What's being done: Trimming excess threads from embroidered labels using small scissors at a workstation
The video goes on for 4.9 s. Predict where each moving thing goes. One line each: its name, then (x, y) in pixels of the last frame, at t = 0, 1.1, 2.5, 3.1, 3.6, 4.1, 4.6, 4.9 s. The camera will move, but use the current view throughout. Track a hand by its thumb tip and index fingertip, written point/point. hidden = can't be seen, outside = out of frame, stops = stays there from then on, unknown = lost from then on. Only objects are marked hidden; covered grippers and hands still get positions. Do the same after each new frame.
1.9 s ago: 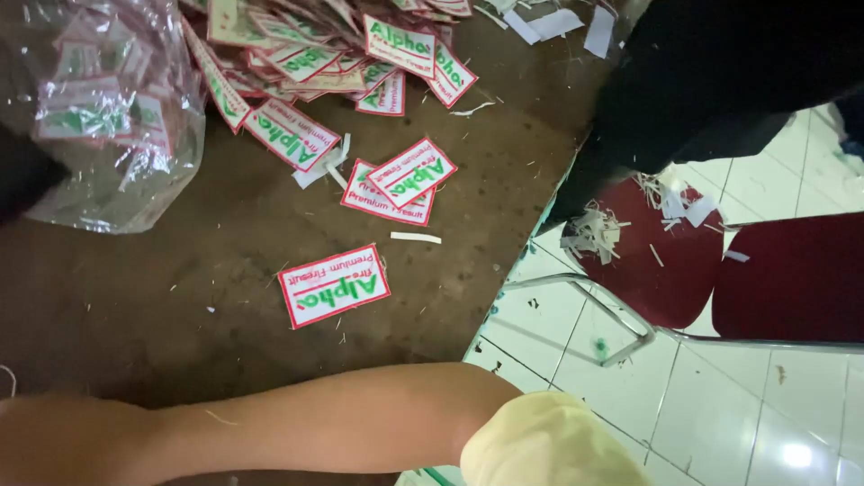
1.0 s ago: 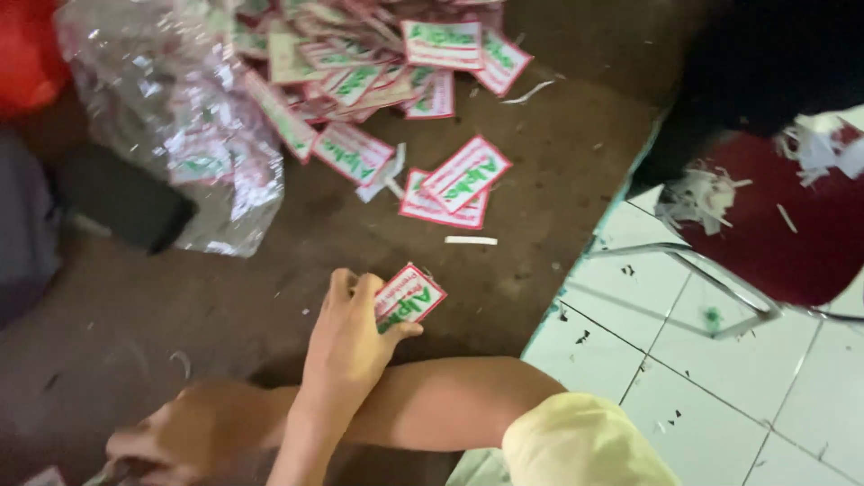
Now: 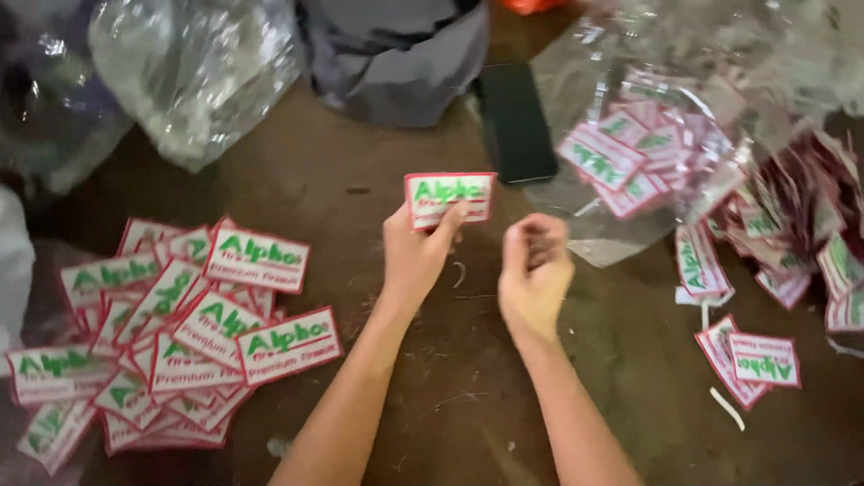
red-bordered embroidered Alpha label: (450, 198) (475, 184) (465, 235) (457, 212) (461, 209) (462, 213) (444, 212) (443, 189)
yellow-handled thread snips: hidden (516, 186) (507, 233) (495, 237) (499, 232) (504, 231) (486, 232) (483, 240)
left hand: (467, 207)/(452, 216) (399, 172)/(436, 170) (399, 214)/(418, 205) (378, 210)/(406, 204) (372, 214)/(402, 209) (360, 211)/(393, 205) (410, 205)/(398, 196) (420, 208)/(384, 170)
right hand: (518, 230)/(521, 224) (492, 179)/(484, 196) (492, 221)/(480, 239) (481, 219)/(473, 232) (487, 216)/(477, 237) (490, 214)/(476, 237) (464, 209)/(452, 216) (523, 213)/(513, 167)

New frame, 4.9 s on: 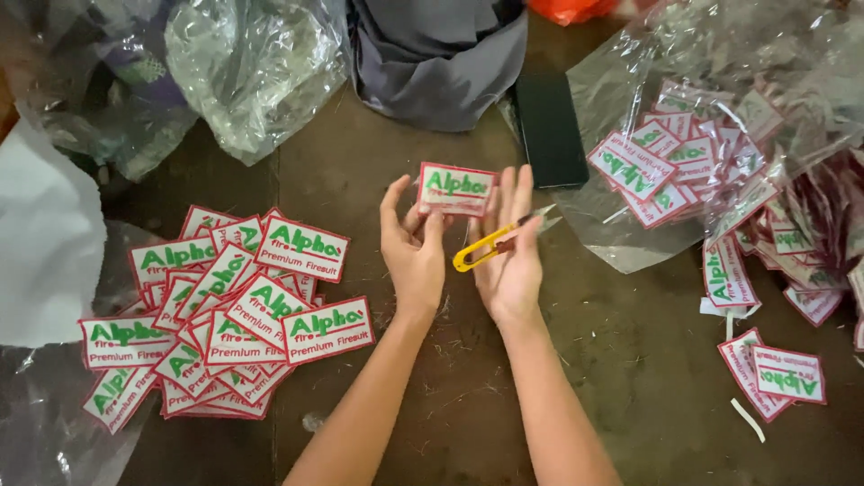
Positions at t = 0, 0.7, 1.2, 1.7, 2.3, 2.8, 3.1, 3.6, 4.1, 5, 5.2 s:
red-bordered embroidered Alpha label: (458, 189) (424, 188) (434, 214) (376, 187) (446, 205) (441, 192) (413, 184) (422, 186) (467, 215) (467, 151) (475, 152)
yellow-handled thread snips: (499, 240) (493, 244) (496, 254) (535, 245) (480, 233) (470, 257) (465, 270) (456, 252) (543, 159) (518, 195) (492, 197)
left hand: (437, 211)/(402, 175) (359, 221)/(426, 180) (372, 209)/(429, 170) (299, 195)/(344, 142) (390, 202)/(454, 170) (391, 181)/(424, 159) (365, 171)/(403, 148) (383, 160)/(409, 152) (458, 182)/(462, 182) (437, 176)/(444, 159) (440, 175)/(445, 159)
right hand: (539, 215)/(527, 168) (569, 211)/(485, 170) (552, 206)/(499, 169) (616, 210)/(541, 160) (518, 211)/(523, 168) (454, 222)/(449, 213) (486, 245)/(450, 251) (460, 263)/(455, 241) (545, 185)/(532, 174) (499, 196)/(511, 206) (478, 207)/(498, 211)

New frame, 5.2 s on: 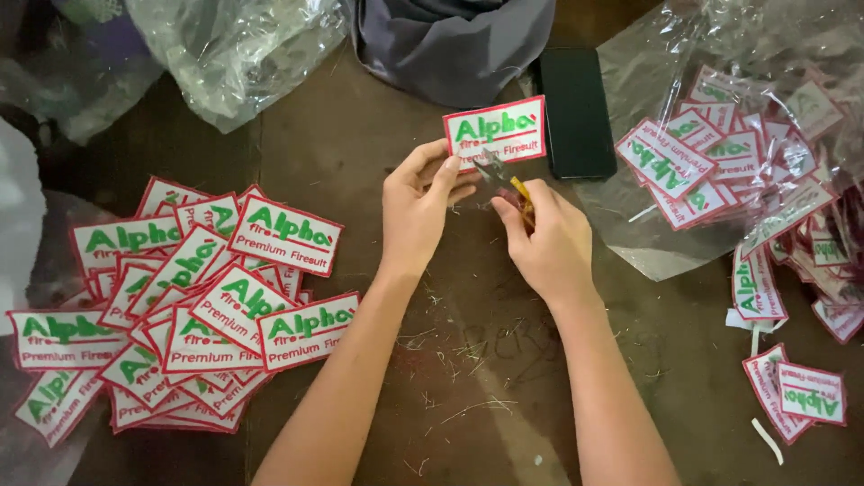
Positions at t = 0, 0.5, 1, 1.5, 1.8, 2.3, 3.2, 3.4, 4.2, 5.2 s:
red-bordered embroidered Alpha label: (495, 134) (524, 152) (517, 151) (520, 158) (514, 152) (510, 155) (519, 160) (521, 158) (519, 150) (506, 147)
yellow-handled thread snips: (510, 188) (514, 184) (520, 180) (513, 185) (524, 179) (522, 188) (523, 184) (531, 179) (510, 191) (554, 172)
left hand: (454, 158)/(459, 139) (479, 176)/(482, 162) (470, 166)/(473, 150) (474, 173)/(477, 157) (466, 166)/(470, 151) (470, 166)/(474, 155) (484, 176)/(490, 158) (482, 173)/(487, 153) (479, 175)/(481, 155) (461, 167)/(469, 140)
right hand: (493, 199)/(516, 204) (504, 195)/(512, 191) (507, 191)/(513, 184) (503, 193)/(506, 189) (505, 192)/(517, 191) (505, 198)/(518, 194) (515, 192)/(513, 190) (524, 190)/(521, 198) (503, 197)/(506, 199) (549, 184)/(536, 196)

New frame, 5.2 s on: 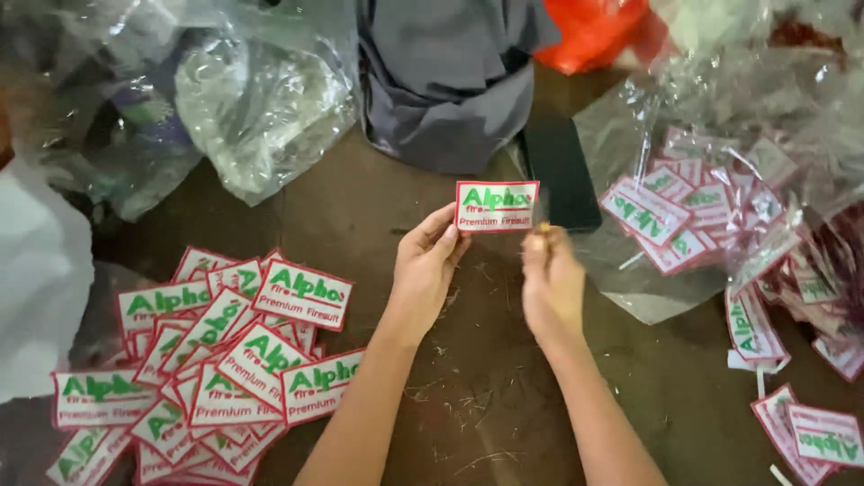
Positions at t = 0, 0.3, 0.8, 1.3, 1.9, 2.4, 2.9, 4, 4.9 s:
red-bordered embroidered Alpha label: (497, 207) (499, 210) (504, 216) (452, 200) (462, 204) (473, 211) (480, 214) (449, 201) (471, 210)
yellow-handled thread snips: (543, 227) (561, 231) (576, 230) (545, 232) (518, 238) (520, 235) (511, 238) (504, 251) (505, 247)
left hand: (458, 225)/(464, 201) (459, 225)/(467, 201) (498, 239)/(501, 224) (455, 212)/(458, 212) (460, 218)/(467, 219) (467, 225)/(475, 231) (476, 230)/(482, 233) (452, 217)/(454, 225) (468, 227)/(471, 233)
right hand: (538, 238)/(529, 249) (526, 230)/(528, 223) (535, 226)/(540, 244) (524, 239)/(545, 232) (501, 250)/(524, 231) (504, 248)/(524, 236) (504, 245)/(517, 248) (490, 259)/(509, 266) (496, 259)/(511, 259)

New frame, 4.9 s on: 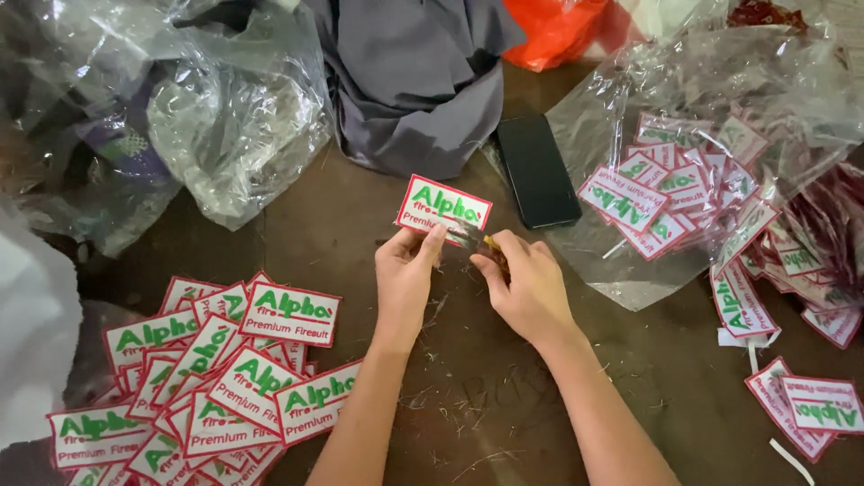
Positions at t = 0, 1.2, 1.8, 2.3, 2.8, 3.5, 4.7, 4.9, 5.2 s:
red-bordered embroidered Alpha label: (444, 211) (438, 208) (467, 223) (421, 208) (431, 203) (402, 196) (407, 198) stops
yellow-handled thread snips: (483, 244) (481, 243) (524, 235) (514, 225) (493, 229) (484, 242) stops
left hand: (443, 227)/(447, 233) (439, 221)/(438, 229) (468, 236)/(467, 233) (418, 219)/(422, 210) (442, 226)/(424, 199) (423, 218)/(408, 200) (424, 219)/(414, 207) stops
right hand: (475, 256)/(490, 256) (473, 253)/(485, 259) (503, 224)/(517, 268) (500, 231)/(513, 220) (484, 240)/(494, 228) (473, 251)/(482, 244) stops

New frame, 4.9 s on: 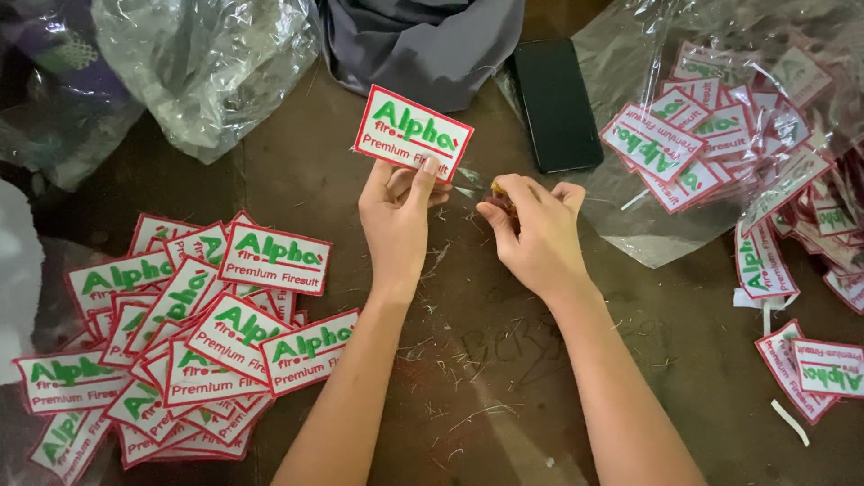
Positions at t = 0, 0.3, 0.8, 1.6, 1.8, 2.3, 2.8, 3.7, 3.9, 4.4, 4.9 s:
red-bordered embroidered Alpha label: (413, 134) (416, 134) (409, 130) (413, 132) (417, 131) (420, 132) (418, 129) (433, 134) (431, 135) (425, 132) (439, 146)
yellow-handled thread snips: (491, 193) (488, 193) (488, 193) (485, 197) (483, 197) (480, 199) (496, 191) (507, 178) stops
left hand: (432, 164)/(420, 149) (435, 165)/(423, 150) (427, 162)/(415, 147) (430, 163)/(423, 153) (434, 163)/(427, 154) (437, 163)/(430, 155) (422, 160)/(431, 151) (433, 167)/(439, 155) (430, 164)/(436, 149) (439, 166)/(436, 156) (465, 179)/(448, 160)
right hand: (478, 202)/(492, 194) (480, 207)/(487, 197) (478, 206)/(488, 195) (475, 209)/(484, 197) (474, 210)/(486, 197) (476, 207)/(482, 202) (483, 201)/(499, 190) (495, 188)/(511, 183) (496, 189)/(510, 184) (491, 190)/(505, 182) (504, 187)/(511, 191)

